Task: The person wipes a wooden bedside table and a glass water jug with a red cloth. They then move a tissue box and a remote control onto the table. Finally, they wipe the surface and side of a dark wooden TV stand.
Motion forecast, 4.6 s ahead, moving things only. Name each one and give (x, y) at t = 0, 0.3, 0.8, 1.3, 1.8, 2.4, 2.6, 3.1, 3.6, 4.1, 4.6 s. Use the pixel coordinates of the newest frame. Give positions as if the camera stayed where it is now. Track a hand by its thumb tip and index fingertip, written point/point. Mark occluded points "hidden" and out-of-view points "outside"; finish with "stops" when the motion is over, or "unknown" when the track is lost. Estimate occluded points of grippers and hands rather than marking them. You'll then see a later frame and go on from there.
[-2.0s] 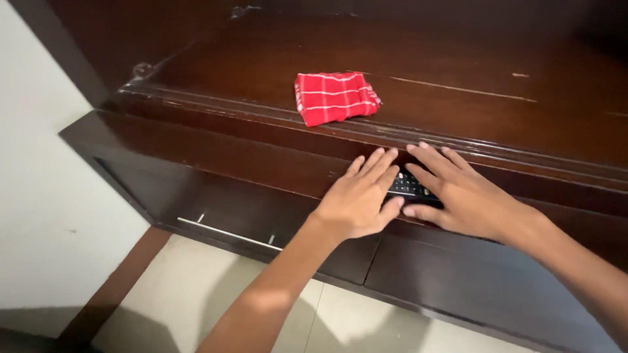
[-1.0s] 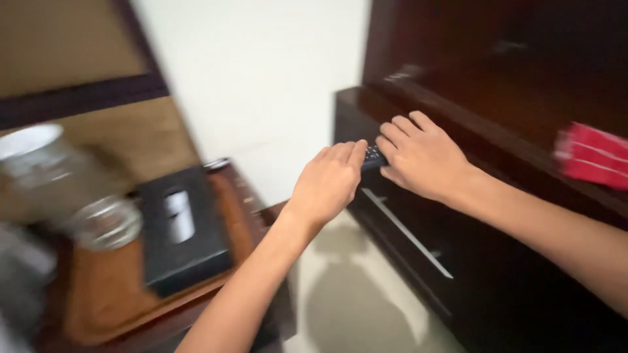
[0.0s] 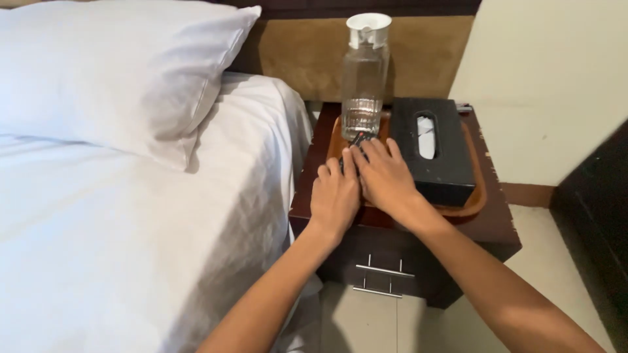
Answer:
black remote control: (352, 162) (347, 164) (347, 170) (352, 171) (346, 169) (337, 167) (337, 167) hidden hidden hidden hidden
left hand: (351, 177)/(343, 149) (345, 179)/(338, 155) (355, 182)/(341, 162) (372, 189)/(347, 164) (370, 185)/(354, 145) (429, 173)/(431, 131) (515, 184)/(533, 139) outside outside outside outside
right hand: (363, 174)/(354, 148) (361, 182)/(349, 155) (372, 184)/(356, 161) (373, 184)/(363, 164) (374, 179)/(369, 153) (438, 166)/(442, 135) (527, 176)/(531, 152) outside outside outside outside

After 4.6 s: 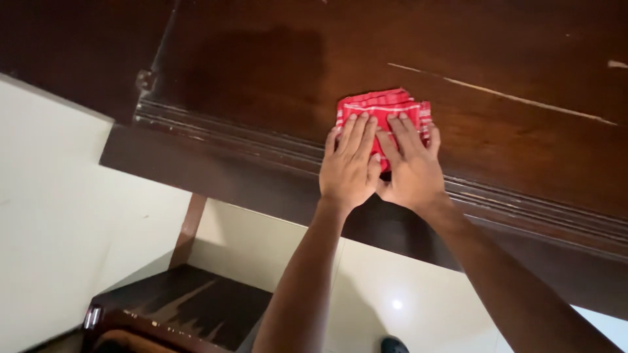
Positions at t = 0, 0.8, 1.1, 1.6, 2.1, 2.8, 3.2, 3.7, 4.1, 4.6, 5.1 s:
red checked cloth: (384, 126) (402, 126) (393, 161) (366, 199) (330, 192) (272, 177) (264, 178) (242, 177) (238, 179) (243, 180) (217, 184)
left hand: (376, 155)/(371, 118) (398, 158)/(388, 118) (389, 190)/(385, 150) (355, 215)/(354, 182) (324, 196)/(316, 164) (272, 181)/(261, 147) (265, 183)/(255, 152) (245, 183)/(232, 151) (246, 185)/(231, 151) (244, 181)/(228, 147) (223, 192)/(208, 158)
right hand: (376, 165)/(381, 131) (399, 168)/(400, 130) (389, 201)/(394, 161) (358, 240)/(361, 195) (324, 199)/(327, 169) (272, 186)/(275, 153) (264, 186)/(268, 154) (245, 186)/(249, 154) (236, 189)/(240, 156) (234, 190)/(238, 154) (218, 196)/(219, 159)

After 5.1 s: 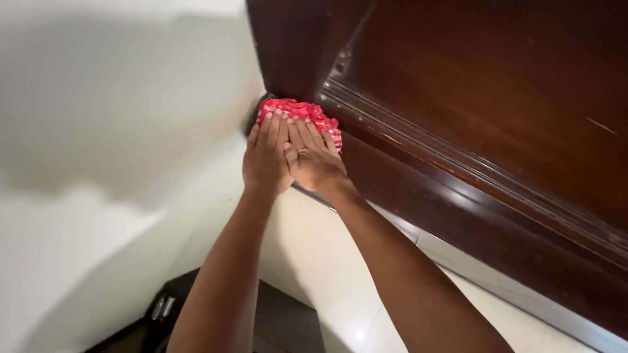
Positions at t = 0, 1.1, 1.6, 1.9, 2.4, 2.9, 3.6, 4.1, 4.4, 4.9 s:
red checked cloth: (298, 129) (344, 172) (383, 194) (412, 196) (445, 201) (484, 214) (526, 234) (546, 240) (535, 235) (491, 219)
left hand: (289, 148)/(282, 120) (333, 186)/(330, 157) (375, 205)/(371, 179) (404, 211)/(403, 183) (436, 216)/(437, 187) (475, 234)/(478, 201) (523, 258)/(526, 219) (546, 262)/(545, 225) (530, 258)/(531, 222) (484, 239)/(484, 204)
right hand: (288, 146)/(292, 121) (333, 186)/(339, 164) (376, 206)/(380, 185) (404, 209)/(411, 190) (435, 214)/(446, 197) (471, 227)/(488, 208) (517, 243)/(531, 226) (532, 254)/(550, 234) (520, 247)/(535, 229) (474, 230)/(494, 212)

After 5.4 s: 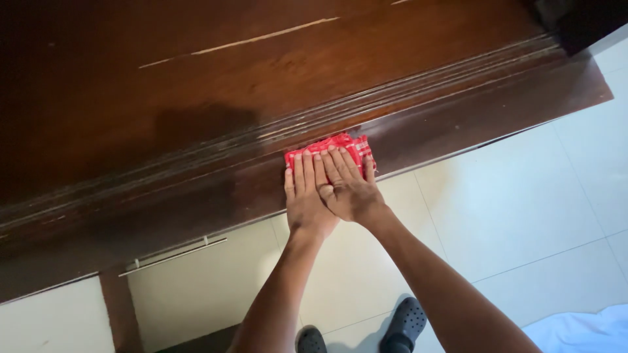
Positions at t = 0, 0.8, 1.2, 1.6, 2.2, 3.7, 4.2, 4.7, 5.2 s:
red checked cloth: (331, 164) (415, 140) (461, 132) (521, 128) (548, 119) (488, 133) (459, 142) (461, 138) (474, 122)
left hand: (338, 188)/(316, 155) (419, 171)/(404, 129) (463, 163)/(451, 121) (516, 160)/(509, 118) (551, 146)/(543, 104) (475, 176)/(474, 124) (451, 197)/(450, 132) (453, 205)/(453, 138) (466, 188)/(466, 119)
right hand: (322, 184)/(327, 154) (407, 159)/(412, 130) (453, 151)/(459, 121) (511, 148)/(518, 117) (544, 135)/(554, 102) (472, 157)/(485, 122) (443, 162)/(455, 130) (448, 155)/(452, 125) (463, 142)/(462, 114)

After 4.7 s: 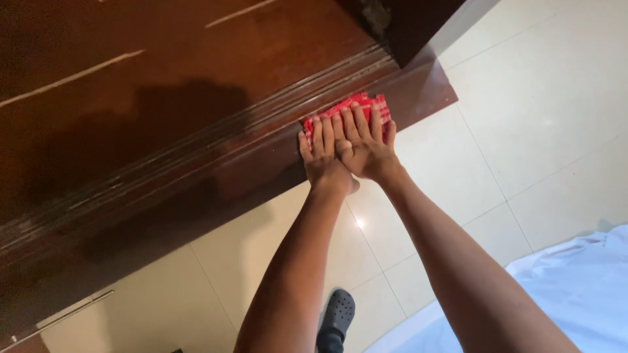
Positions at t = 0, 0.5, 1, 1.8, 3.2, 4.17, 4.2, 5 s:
red checked cloth: (347, 125) (357, 109) (345, 117) (356, 106) (364, 107) (363, 116) (364, 114) (402, 118)
left hand: (348, 187)/(339, 125) (359, 170)/(348, 106) (347, 174)/(333, 108) (356, 161)/(343, 96) (363, 165)/(351, 98) (361, 177)/(348, 110) (363, 176)/(350, 110) (415, 151)/(394, 105)
right hand: (339, 142)/(342, 113) (352, 128)/(349, 103) (335, 128)/(341, 100) (352, 121)/(353, 91) (353, 128)/(352, 98) (351, 135)/(352, 106) (353, 135)/(354, 106) (397, 138)/(402, 106)

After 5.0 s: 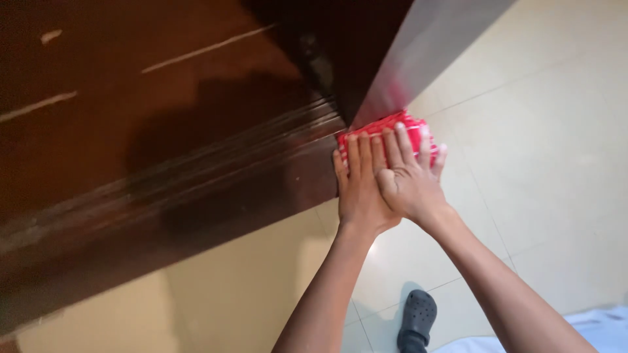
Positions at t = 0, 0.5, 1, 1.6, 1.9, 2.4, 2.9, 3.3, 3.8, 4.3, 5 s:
red checked cloth: (387, 147) (402, 147) (397, 175) (421, 177) (427, 180) (431, 179) (426, 181) (414, 195) (427, 187) (413, 204) (397, 203)
left hand: (402, 187)/(374, 133) (399, 174)/(395, 136) (400, 204)/(391, 166) (412, 206)/(415, 172) (414, 208)/(424, 184) (414, 206)/(427, 186) (409, 201)/(421, 187) (399, 222)/(405, 199) (408, 206)/(417, 193) (391, 216)/(406, 203) (374, 218)/(389, 202)
right hand: (381, 170)/(389, 132) (405, 171)/(405, 136) (407, 196)/(401, 162) (423, 205)/(421, 165) (426, 196)/(430, 173) (428, 198)/(435, 178) (425, 199)/(433, 183) (414, 225)/(415, 200) (414, 208)/(427, 190) (409, 224)/(413, 206) (405, 228)/(401, 209)

